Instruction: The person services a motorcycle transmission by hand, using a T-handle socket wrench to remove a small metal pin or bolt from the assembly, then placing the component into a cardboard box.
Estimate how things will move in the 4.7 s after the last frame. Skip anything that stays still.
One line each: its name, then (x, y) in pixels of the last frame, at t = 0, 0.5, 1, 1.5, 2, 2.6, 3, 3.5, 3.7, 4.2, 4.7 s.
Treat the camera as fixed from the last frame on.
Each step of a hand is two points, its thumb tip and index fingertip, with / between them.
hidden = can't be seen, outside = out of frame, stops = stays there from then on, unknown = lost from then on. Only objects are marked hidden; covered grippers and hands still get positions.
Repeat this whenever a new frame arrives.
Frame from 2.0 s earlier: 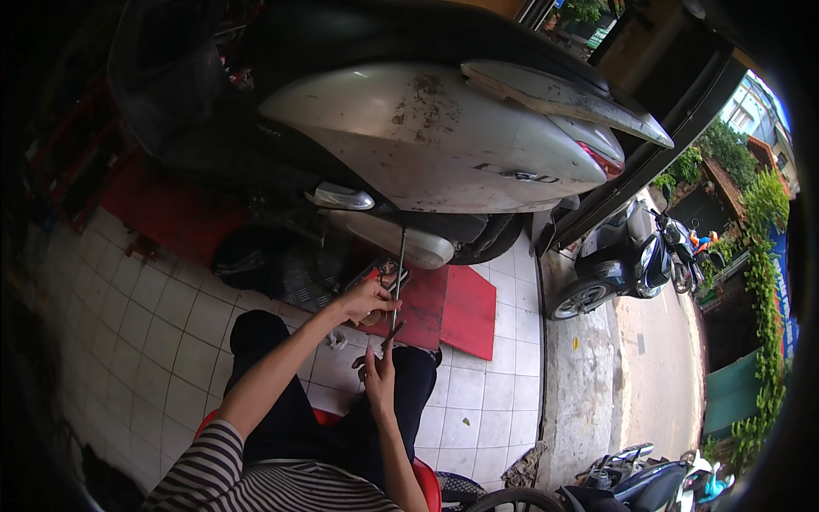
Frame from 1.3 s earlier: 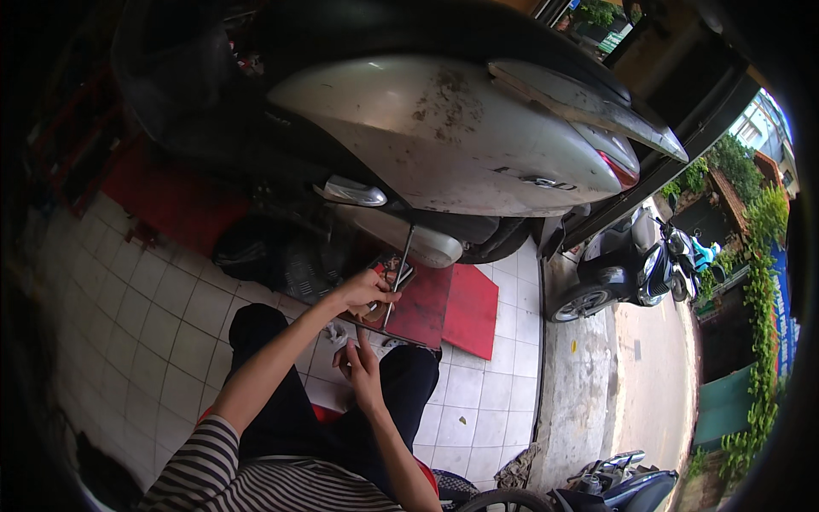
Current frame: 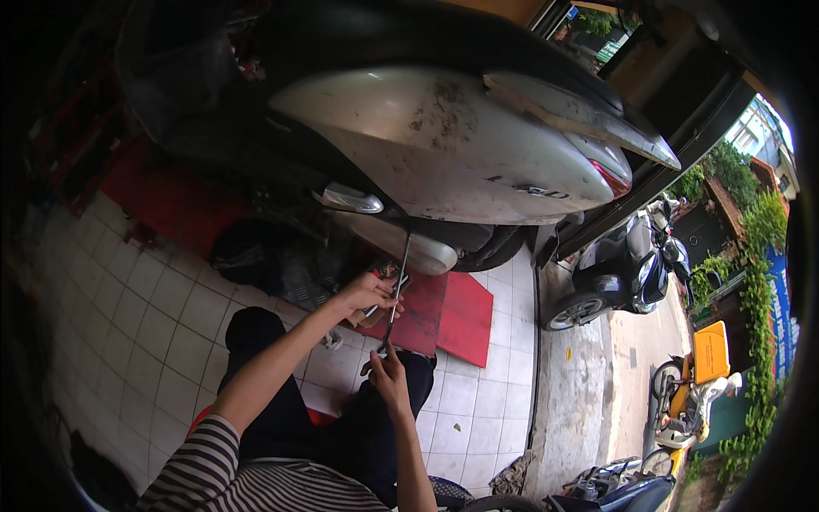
T-handle socket wrench: (398, 292) (404, 294) (392, 328) (390, 348) (406, 292) (409, 290) (399, 294) stops
left hand: (399, 303)/(401, 301) (406, 299)/(412, 291) (398, 342)/(400, 337) (387, 362)/(395, 362) (367, 318)/(377, 322) (406, 301)/(411, 307) (399, 305)/(402, 305) (403, 300)/(402, 305) (407, 297)/(405, 304) (396, 305)/(397, 306) (397, 304)/(397, 306)
right hand: (370, 355)/(385, 337) (389, 357)/(405, 337) (410, 377)/(391, 365) (393, 382)/(376, 383) (408, 321)/(394, 321) (417, 319)/(403, 310) (386, 358)/(430, 351) (359, 353)/(379, 332) (365, 354)/(395, 328) (387, 353)/(413, 334) (363, 353)/(379, 329)

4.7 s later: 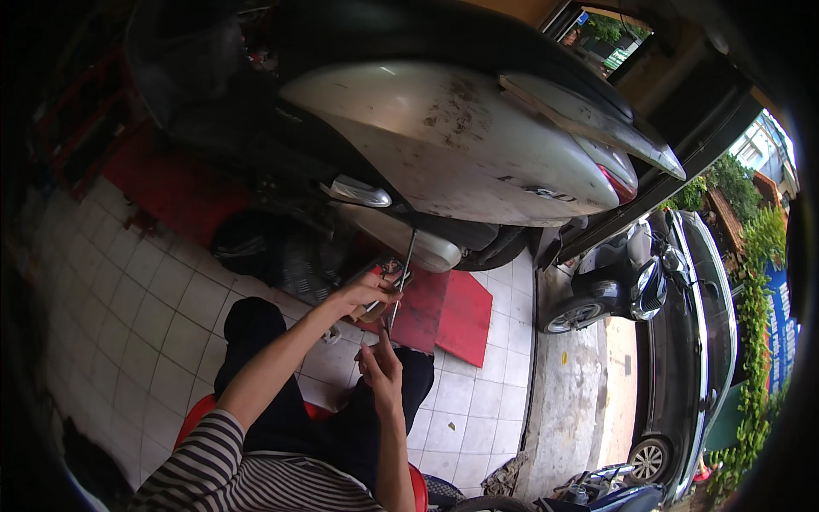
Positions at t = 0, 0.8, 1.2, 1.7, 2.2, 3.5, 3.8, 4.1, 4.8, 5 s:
T-handle socket wrench: (401, 287) (409, 284) (403, 294) (350, 369) (359, 351) (361, 331) (362, 331) (387, 311) (370, 282) (371, 280)
left hand: (400, 299)/(400, 301) (411, 287)/(412, 289) (406, 302)/(400, 309) (361, 386)/(361, 390) (310, 336)/(308, 332) (278, 311)/(276, 312) (278, 312)/(276, 313) (279, 311)/(277, 312) (357, 279)/(363, 268) (354, 281)/(360, 277)
right hand: (365, 348)/(381, 324) (384, 344)/(406, 328) (394, 380)/(414, 365) (379, 416)/(378, 403) (347, 386)/(347, 373) (368, 348)/(367, 343) (365, 344)/(366, 348) (386, 325)/(390, 320) (377, 288)/(383, 282) (373, 288)/(380, 282)

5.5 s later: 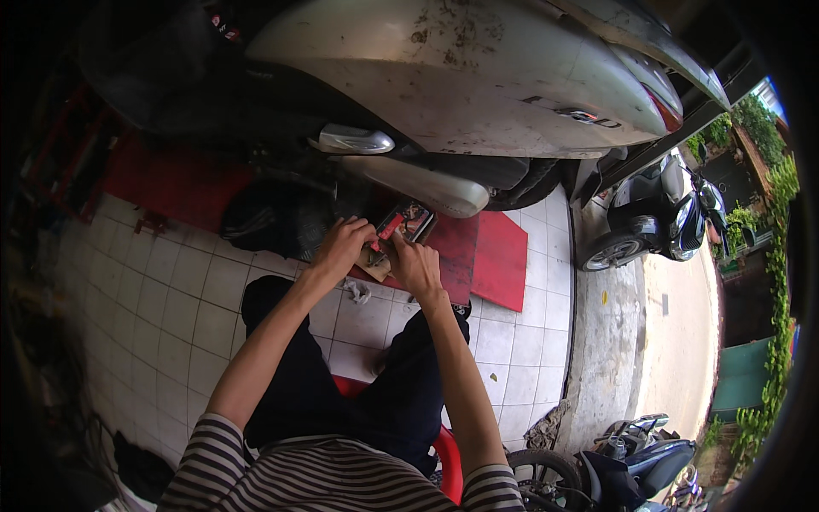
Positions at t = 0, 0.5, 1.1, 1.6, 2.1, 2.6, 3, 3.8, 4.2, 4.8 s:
T-handle socket wrench: (383, 239) (390, 232) (390, 228) (391, 230) (394, 236) (379, 236) (373, 237) (339, 332) (336, 372) (339, 392)
left hand: (368, 237)/(371, 236) (388, 221)/(378, 228) (386, 210)/(378, 218) (386, 214)/(380, 214) (398, 230)/(385, 237) (376, 220)/(362, 236) (367, 225)/(354, 237) (235, 307)/(251, 322) (220, 333)/(235, 344) (217, 337)/(233, 349)
right hand: (387, 245)/(397, 242) (391, 239)/(393, 226) (387, 231)/(392, 210) (389, 237)/(391, 207) (398, 247)/(409, 213) (377, 273)/(376, 272) (373, 269)/(378, 273) (450, 316)/(447, 311) (451, 380)/(452, 371) (445, 411)/(456, 410)

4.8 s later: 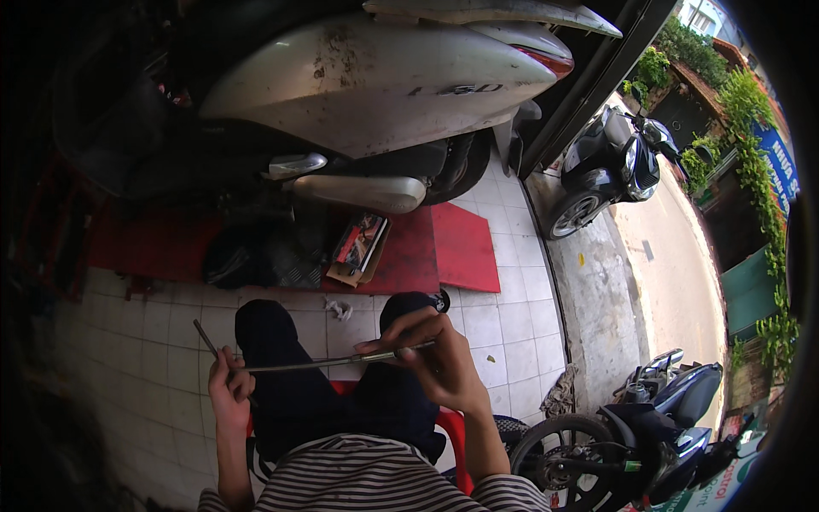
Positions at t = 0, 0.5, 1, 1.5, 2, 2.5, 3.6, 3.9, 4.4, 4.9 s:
T-handle socket wrench: (320, 364) (319, 349) (367, 336) (383, 308) (407, 270) (422, 255) (433, 239) (429, 239) (444, 240) (435, 241)
left hand: (215, 351)/(231, 358) (213, 347)/(229, 350) (313, 403)/(329, 391) (374, 394)/(376, 388) (398, 327)/(399, 323) (427, 312)/(425, 309) (438, 298)/(431, 293) (441, 294)/(431, 274) (428, 265)/(430, 271) (443, 270)/(440, 278)
right hand: (404, 349)/(410, 342) (408, 335)/(411, 320) (426, 277)/(417, 269) (401, 239)/(390, 237) (420, 216)/(417, 220) (422, 200)/(422, 207) (474, 282)/(470, 261) (441, 300)/(445, 286) (440, 286)/(437, 285) (414, 306)/(415, 296)

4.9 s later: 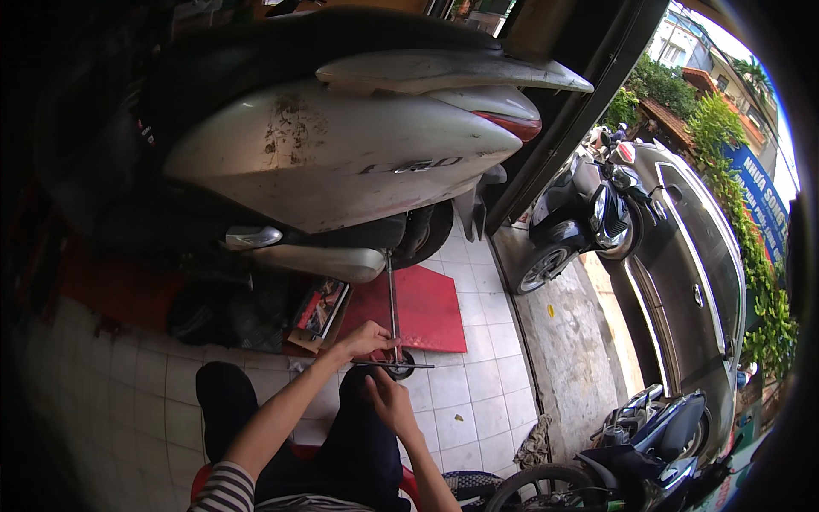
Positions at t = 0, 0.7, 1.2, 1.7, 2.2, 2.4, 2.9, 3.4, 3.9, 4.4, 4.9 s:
left hand: (401, 342)/(398, 349) (406, 339)/(398, 342) (414, 330)/(409, 337) (410, 327)/(407, 333) (406, 331)/(407, 332) (404, 332)/(404, 332) (403, 329)/(403, 329) (401, 326)/(402, 328) (397, 329)/(402, 325) (395, 327)/(397, 324) (396, 325)/(397, 320)
right hand: (371, 378)/(373, 368) (366, 384)/(386, 360) (380, 385)/(396, 361) (375, 387)/(389, 362) (368, 381)/(383, 358) (390, 373)/(415, 352) (385, 378)/(409, 358) (384, 376)/(403, 357) (368, 388)/(382, 361) (374, 382)/(395, 358) (373, 380)/(387, 359)

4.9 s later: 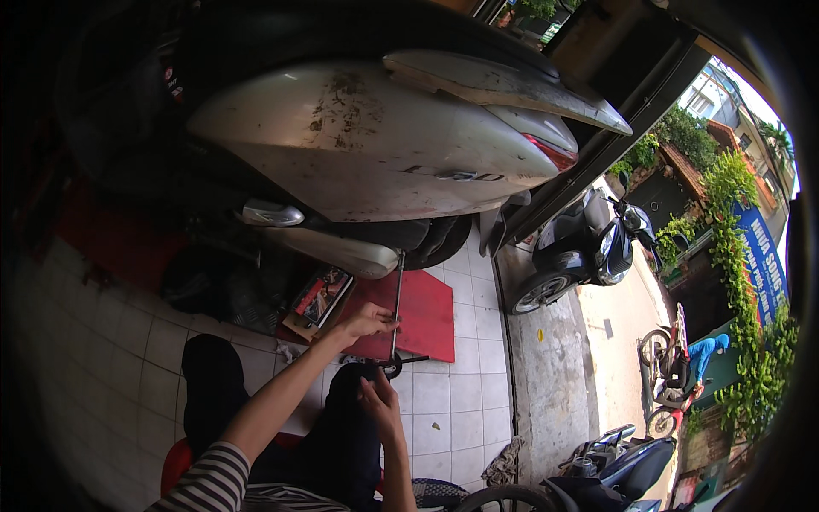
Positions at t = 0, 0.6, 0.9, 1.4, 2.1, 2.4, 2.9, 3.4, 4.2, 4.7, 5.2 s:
T-handle socket wrench: (397, 311) (400, 315) (363, 362) (309, 372) (334, 341) (340, 336) (318, 344) (322, 308) (304, 320) (315, 304) (315, 301)
left hand: (399, 327)/(400, 322) (405, 319)/(402, 329) (365, 376)/(366, 381) (256, 374)/(256, 372) (226, 356)/(226, 359) (220, 353)/(221, 357) (220, 353)/(220, 356) (223, 353)/(223, 357) (287, 317)/(296, 293) (300, 316)/(297, 304) (302, 312)/(299, 302)
right hand: (368, 380)/(384, 360) (404, 400)/(378, 384) (374, 441)/(385, 413) (322, 377)/(309, 390) (332, 346)/(338, 353) (337, 343)/(345, 352) (321, 353)/(330, 357) (325, 324)/(325, 319) (306, 327)/(312, 316) (312, 319)/(319, 307) (315, 316)/(321, 301)

